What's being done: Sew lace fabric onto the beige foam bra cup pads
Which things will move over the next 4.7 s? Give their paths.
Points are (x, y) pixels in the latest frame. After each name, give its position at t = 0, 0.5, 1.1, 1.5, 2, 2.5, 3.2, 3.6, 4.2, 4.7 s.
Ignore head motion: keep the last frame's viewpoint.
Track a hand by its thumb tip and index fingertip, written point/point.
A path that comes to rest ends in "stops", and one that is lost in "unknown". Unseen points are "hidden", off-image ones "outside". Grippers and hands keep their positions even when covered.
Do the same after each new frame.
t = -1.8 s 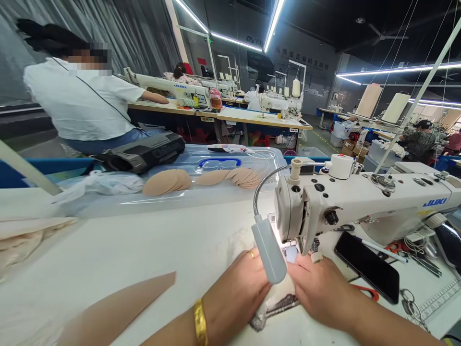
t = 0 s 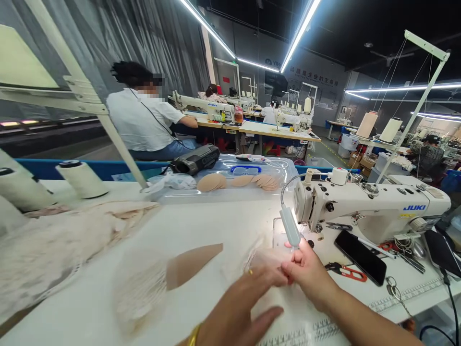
lace-covered beige bra cup: (265, 259) (259, 322) (276, 311) (275, 313) (276, 285) (291, 289) (297, 275) (297, 275) (290, 271) (292, 265)
left hand: (277, 306)/(286, 293) (252, 287)/(255, 282) (266, 283)/(266, 275) (268, 271)/(266, 278) (280, 289)/(286, 292) (276, 289)/(269, 298) (283, 279)/(281, 290) (278, 278)/(279, 289) (286, 272)/(279, 281) (290, 258)/(288, 267)
right hand: (278, 263)/(283, 249) (286, 312)/(295, 273) (283, 313)/(299, 266) (287, 308)/(297, 269) (294, 317)/(299, 257) (307, 257)/(301, 268) (311, 252)/(298, 255) (311, 252)/(300, 254) (303, 266)/(293, 280) (311, 262)/(306, 272)

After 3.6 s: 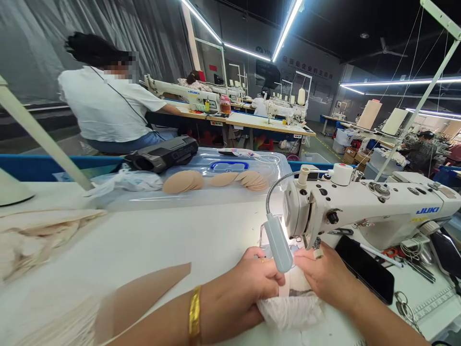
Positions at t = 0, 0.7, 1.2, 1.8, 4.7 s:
lace-covered beige bra cup: (290, 298) (282, 295) (284, 285) (292, 273) (290, 277)
left hand: (266, 305)/(267, 323) (277, 296)/(267, 310) (282, 276)/(279, 289) (282, 256)/(288, 267) (272, 278)/(277, 292)
right hand: (308, 264)/(295, 267) (299, 287)/(285, 308) (308, 279)/(302, 293) (312, 258)/(300, 260) (310, 267)/(299, 272)

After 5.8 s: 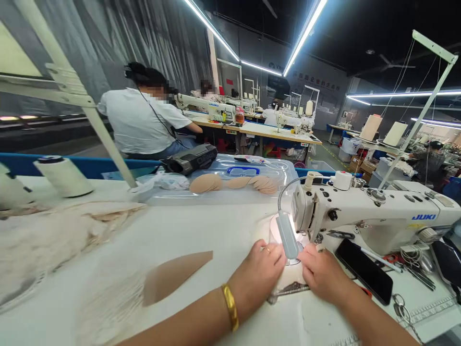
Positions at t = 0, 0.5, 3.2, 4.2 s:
lace-covered beige bra cup: (286, 263) (282, 241) (265, 230) (265, 230)
cream lace and mesh piece: (112, 306) (119, 321) (235, 268) (232, 301)
fanned stack of beige foam pads: (253, 183) (253, 183) (241, 201) (233, 227)
left hand: (277, 267)/(285, 268) outside/(120, 340) (248, 210)/(254, 202) (226, 254)/(226, 260)
right hand: (310, 265)/(302, 269) (297, 280)/(289, 289) (252, 283)/(254, 288) (268, 262)/(270, 276)

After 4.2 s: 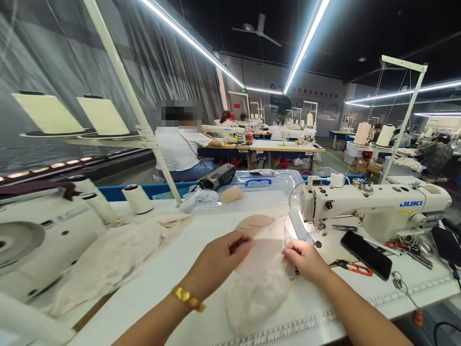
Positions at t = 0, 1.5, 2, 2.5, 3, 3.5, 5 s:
cream lace and mesh piece: (258, 281) (285, 261) (274, 251) (273, 248) (271, 246) (271, 245) (288, 252)
left hand: (252, 239)/(251, 247) (282, 261)/(288, 271) (297, 265)/(299, 269) (282, 264)/(291, 273) (290, 257)/(295, 267) (295, 256)/(299, 265) (295, 244)/(302, 250)

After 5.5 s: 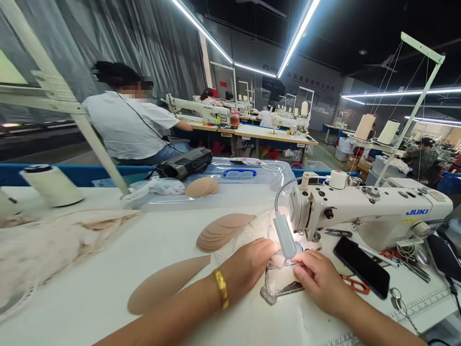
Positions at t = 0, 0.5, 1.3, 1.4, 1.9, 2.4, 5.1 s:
cream lace and mesh piece: (272, 261) outside outside outside outside (290, 335) (288, 284)
left hand: (270, 255)/(278, 262) outside/(251, 341) (258, 336)/(260, 330) (262, 331)/(266, 327) (267, 317)/(278, 306) (279, 339)/outside unknown
right hand: (296, 269)/(288, 265) outside/(266, 331) outside/(292, 313) outside/(293, 312) outside/(291, 293) (293, 310)/(285, 312) (308, 270)/(304, 282)

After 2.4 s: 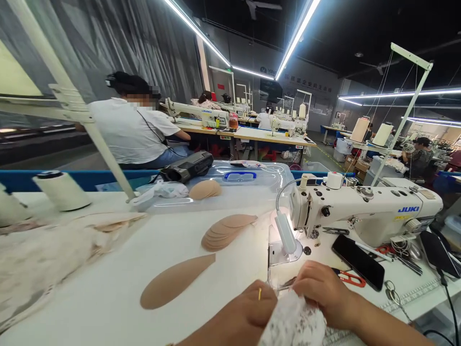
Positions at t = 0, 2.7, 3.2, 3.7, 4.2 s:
cream lace and mesh piece: (292, 322) (289, 280) (289, 273) (290, 272) (283, 266)
right hand: (294, 301)/(286, 302) (308, 266)/(304, 277) (311, 255)/(303, 262) (309, 250)/(302, 256) (302, 262)/(302, 274)

